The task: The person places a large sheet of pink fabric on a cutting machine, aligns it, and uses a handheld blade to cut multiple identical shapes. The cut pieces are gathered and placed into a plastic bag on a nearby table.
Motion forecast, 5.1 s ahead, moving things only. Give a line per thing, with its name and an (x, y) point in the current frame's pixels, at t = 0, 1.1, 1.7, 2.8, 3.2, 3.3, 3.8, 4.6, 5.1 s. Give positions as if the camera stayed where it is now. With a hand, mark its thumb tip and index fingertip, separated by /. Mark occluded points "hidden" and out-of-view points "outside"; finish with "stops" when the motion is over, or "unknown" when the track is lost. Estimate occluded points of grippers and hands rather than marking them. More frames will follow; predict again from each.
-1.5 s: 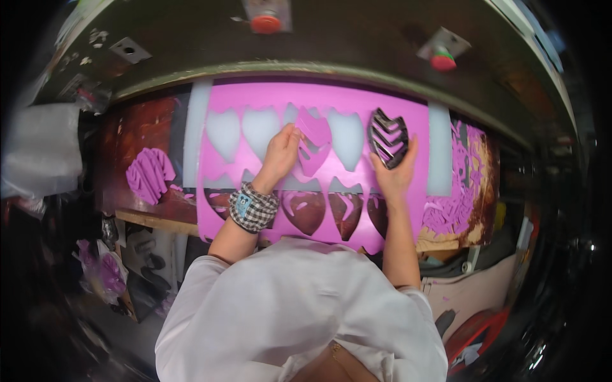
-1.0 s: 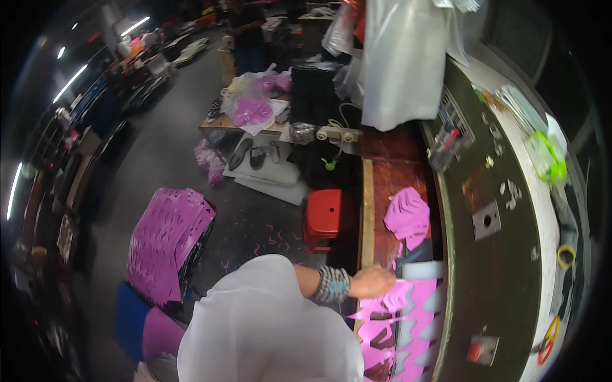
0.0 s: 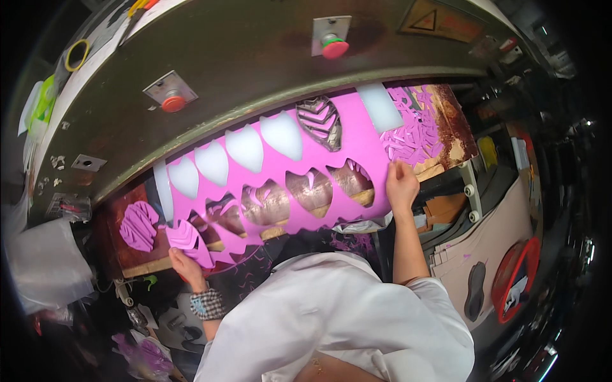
metal cutting die: (319, 122) (374, 135) (438, 155) (331, 85) (331, 85) (331, 85) (331, 85) (378, 74) (405, 71)
large pink fabric sheet: (277, 172) (278, 127) (278, 127) (276, 184) (277, 196) (281, 190) (284, 137) (276, 111) (276, 111)
sliding wooden table with white cutting board: (277, 186) (287, 150) (287, 150) (279, 193) (280, 206) (289, 196) (300, 128) (126, 162) (126, 162)
small bunch of pink cut pieces: (189, 242) (356, 123) (313, 127) (189, 236) (191, 231) (187, 231) (188, 201) (207, 119) (390, 61)
left hand: (173, 248)/(181, 248) (356, 126)/(356, 130) (294, 118)/(302, 130) (173, 239)/(179, 244) (179, 238)/(178, 241) (180, 233)/(177, 234) (179, 199)/(177, 201) (186, 118)/(195, 123) (394, 68)/(382, 71)
right hand: (389, 162)/(396, 158) (382, 145)/(401, 129) (453, 156)/(433, 146) (397, 88)/(418, 88) (294, 68)/(337, 48) (299, 68)/(338, 45) (354, 109)/(360, 116) (384, 79)/(392, 78) (409, 84)/(426, 78)

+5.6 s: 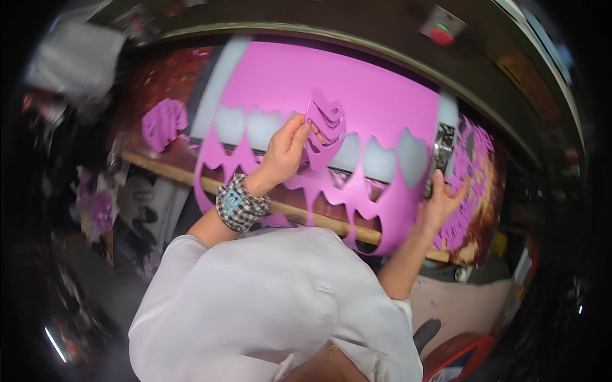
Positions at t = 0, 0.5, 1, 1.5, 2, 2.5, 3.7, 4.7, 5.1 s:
metal cutting die: (442, 155) (425, 162) stops
stack of pink cut pieces: (164, 123) (164, 123) (164, 123) (164, 123) (164, 123) (164, 123) (164, 123) (171, 124) (149, 129)
small bunch of pink cut pieces: (325, 132) (207, 133) (194, 150) (182, 160) (156, 184) (149, 181) (160, 194) hidden hidden
left hand: (310, 127)/(316, 130) (186, 148)/(199, 117) (174, 162)/(182, 147) (170, 171)/(181, 160) (153, 197)/(160, 180) (145, 194)/(152, 186) (144, 197)/(157, 184) (159, 131)/(158, 133) (150, 136)/(146, 132)
right hand: (435, 174)/(462, 172) (252, 134)/(246, 119) (209, 147)/(207, 143) (184, 143)/(184, 149) (156, 185)/(154, 158) (154, 196)/(151, 175) (170, 183)/(178, 183) (175, 102)/(191, 107) (151, 136)/(158, 116)

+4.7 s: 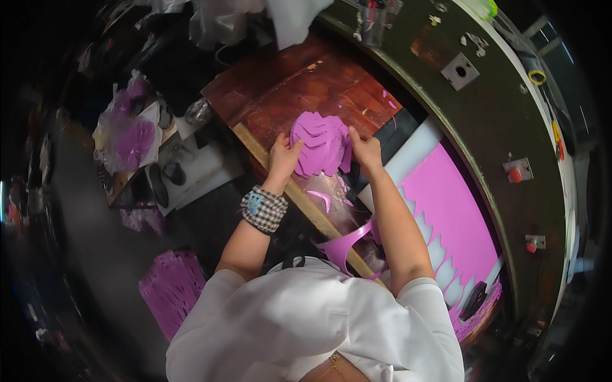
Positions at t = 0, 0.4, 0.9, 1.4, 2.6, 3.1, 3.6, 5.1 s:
metal cutting die: (473, 300) (473, 300) (473, 300) (473, 300) (473, 300) (473, 300) (485, 288) (447, 186)
large pink fabric sheet: (440, 234) (440, 234) (440, 234) (440, 234) (440, 234) (440, 234) (453, 252) (463, 238)
sliding wooden table with white cutting board: (397, 191) (397, 191) (397, 191) (397, 191) (397, 191) (397, 191) (397, 191) (461, 226)
stack of pink cut pieces: (321, 143) (311, 137) (199, 140) (90, 162) (116, 134) hidden hidden hidden
clear plastic bag of pink pieces: (129, 141) (129, 141) (129, 141) (122, 143) (125, 135) (165, 139) stops
left hand: (300, 137)/(287, 132) (302, 142)/(290, 128) (194, 154)/(192, 127) (94, 159)/(90, 165) (126, 150)/(129, 149) (268, 162)/(277, 152) (391, 172)/(389, 153) (410, 186)/(409, 181)
right hand: (345, 129)/(347, 142) (309, 147)/(324, 130) (212, 136)/(221, 108) (109, 133)/(116, 116) (137, 105)/(141, 106) (382, 229)/(390, 224) (469, 289)/(479, 297) (505, 253)/(511, 265)

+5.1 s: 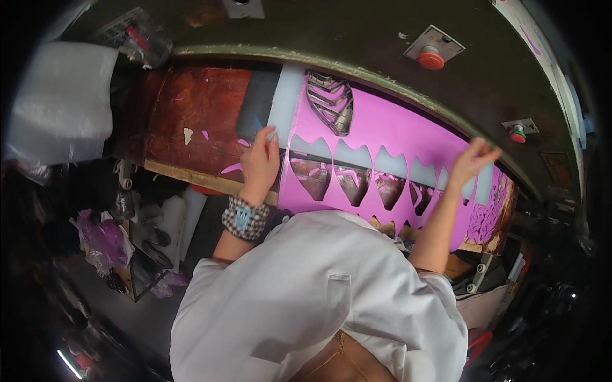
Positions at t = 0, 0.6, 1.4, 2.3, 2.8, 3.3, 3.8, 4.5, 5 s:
metal cutting die: (330, 101) (326, 107) (322, 115) (383, 134) (354, 112) (354, 112) (354, 112) (381, 139) (409, 148)
large pink fabric sheet: (378, 158) (365, 166) (384, 163) (387, 177) (368, 160) (356, 163) (369, 160) (373, 169) (373, 169)
sliding wooden table with white cutting board: (344, 153) (348, 139) (352, 160) (352, 160) (349, 153) (342, 157) (350, 158) (348, 176) (348, 176)
small bunch of pink cut pieces: hidden hidden hidden (314, 140) (265, 153) (266, 150) (254, 164) (359, 139) (299, 141)
left hand: (278, 137)/(276, 132) (289, 143)/(281, 149) (298, 137)/(297, 124) (294, 132)/(291, 138) (256, 138)/(257, 147) (256, 144)/(252, 147) (243, 152)/(246, 158) (367, 136)/(359, 142) (284, 135)/(283, 142)
right hand: (477, 133)/(498, 144) (475, 174)/(490, 187) (321, 140)/(349, 105) (375, 154)/(415, 125) (481, 119)/(509, 142) (460, 185)/(471, 194) (449, 180)/(459, 178) (387, 163)/(410, 141) (399, 166)/(435, 147)

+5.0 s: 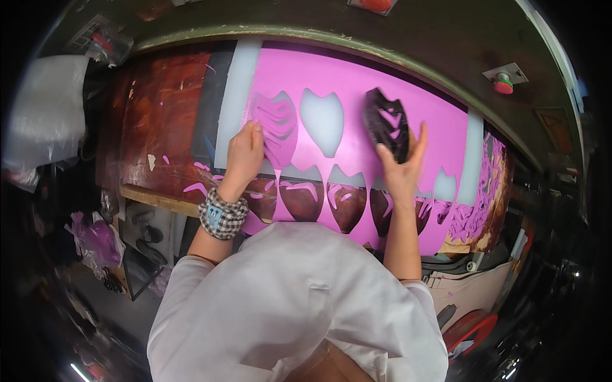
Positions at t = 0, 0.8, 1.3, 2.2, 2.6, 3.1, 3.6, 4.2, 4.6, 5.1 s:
metal cutting die: (387, 123) hidden hidden (374, 137) (386, 133) (390, 121) (397, 110) (404, 97) stops
large pink fabric sheet: (349, 148) (328, 131) (333, 126) (338, 157) (338, 157) (338, 157) (339, 127) (349, 116) (373, 171) (373, 171)
sliding wooden table with white cutting board: (320, 158) (319, 132) (305, 125) (319, 166) (319, 166) (319, 166) (316, 132) (324, 119) (321, 132) (352, 171)
small bunch of pink cut pieces: (274, 126) (235, 104) (237, 100) (339, 143) (342, 147) (282, 124) (258, 97) (255, 112) (252, 161) (165, 165)
left hand: (259, 122)/(259, 129) (221, 120)/(217, 127) (230, 114)/(227, 118) (318, 126)/(319, 135) (314, 125)/(312, 129) (247, 121)/(255, 128) (242, 115)/(237, 120) (240, 119)/(237, 124) (236, 160)/(234, 164) (150, 166)/(148, 163)
right hand: (378, 143)/(415, 121) (453, 75)/(491, 104) (403, 147)/(413, 147) (376, 155)/(400, 135) (393, 153)/(414, 137) (397, 133)/(435, 120) (470, 69)/(508, 99) (298, 120)/(298, 109) (263, 150)/(264, 145) (390, 167)/(423, 141)

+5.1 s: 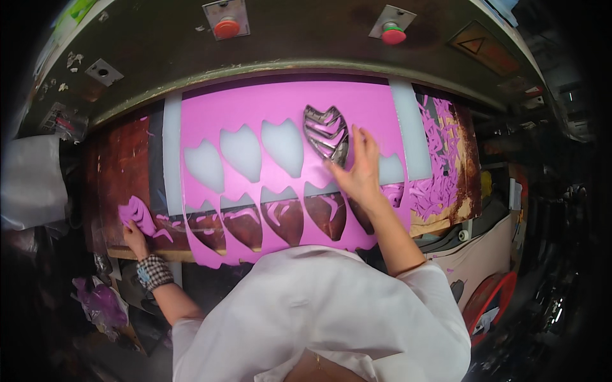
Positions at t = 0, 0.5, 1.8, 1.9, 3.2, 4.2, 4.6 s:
metal cutting die: (326, 134) (341, 127) (396, 138) (386, 132) hidden (352, 141) (428, 161)
large pink fabric sheet: (292, 172) (292, 172) (292, 172) (292, 172) (260, 167) (289, 155) (289, 155)
sliding wooden table with white cutting board: (287, 181) (287, 181) (287, 181) (287, 181) (266, 169) (291, 175) (291, 175)
pink slotted cut piece: hidden (321, 145) (246, 154) (242, 159) (175, 185) (203, 174) (325, 137)
left hand: (127, 220)/(125, 219) (305, 139)/(301, 136) (236, 139)/(240, 142) (226, 145)/(229, 146) (158, 188)/(154, 188) (179, 166)/(187, 167) (325, 128)/(326, 136)
right hand: (324, 165)/(345, 129) (347, 146)/(367, 127) (392, 163)/(417, 153) (379, 152)/(407, 143) (332, 111)/(359, 103) (336, 156)/(375, 131) (423, 166)/(443, 162)

